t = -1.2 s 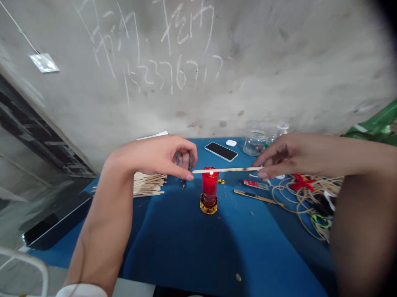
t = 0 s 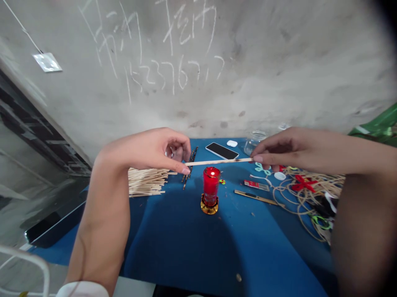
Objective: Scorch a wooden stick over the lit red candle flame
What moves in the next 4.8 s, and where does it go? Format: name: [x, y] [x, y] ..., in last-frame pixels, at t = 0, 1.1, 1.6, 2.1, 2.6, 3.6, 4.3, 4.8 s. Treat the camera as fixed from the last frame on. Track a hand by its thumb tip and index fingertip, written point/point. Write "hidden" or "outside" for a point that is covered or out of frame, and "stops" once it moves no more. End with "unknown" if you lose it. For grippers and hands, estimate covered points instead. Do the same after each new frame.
thin wooden stick: [223, 161] [227, 144] [227, 153] [228, 162] [227, 166] [227, 170] stops
left hand: [192, 175]/[184, 166] [194, 134]/[183, 139] [191, 134]/[183, 139] [195, 182]/[188, 176] [193, 180]/[186, 176] [194, 177]/[187, 174] [196, 176]/[188, 173] [197, 176]/[188, 178]

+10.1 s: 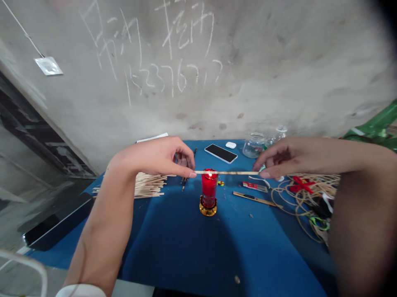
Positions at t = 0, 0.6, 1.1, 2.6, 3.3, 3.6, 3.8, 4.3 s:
right hand: [264, 180]/[256, 173] [266, 180]/[256, 173] [268, 179]/[259, 173] [265, 180]/[264, 177] stops

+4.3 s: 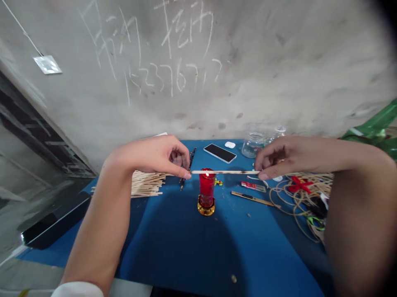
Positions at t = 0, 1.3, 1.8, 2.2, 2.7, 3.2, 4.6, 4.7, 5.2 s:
right hand: [259, 180]/[260, 177] [265, 180]/[263, 176] stops

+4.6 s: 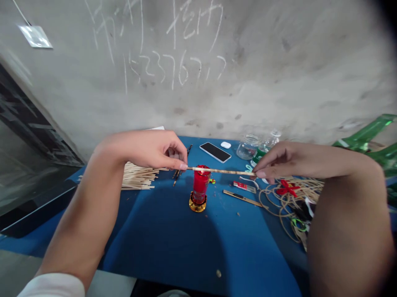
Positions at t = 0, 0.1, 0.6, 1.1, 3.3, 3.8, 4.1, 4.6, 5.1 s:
thin wooden stick: [221, 172] [222, 172] [221, 171] [221, 171] [234, 168] stops
right hand: [263, 183]/[255, 180] [262, 183]/[255, 181] [261, 182]/[256, 181] [261, 182]/[255, 181] [268, 167]/[277, 174] unknown

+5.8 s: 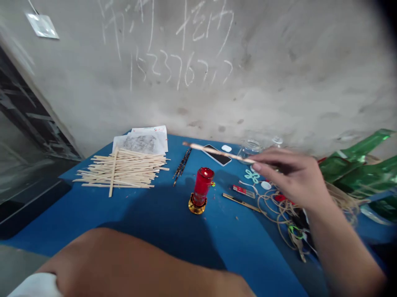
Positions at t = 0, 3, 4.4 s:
thin wooden stick: [220, 153] [242, 159] [239, 160]
right hand: [254, 165]/[250, 161] [274, 172]/[269, 167] [276, 173]/[270, 169]

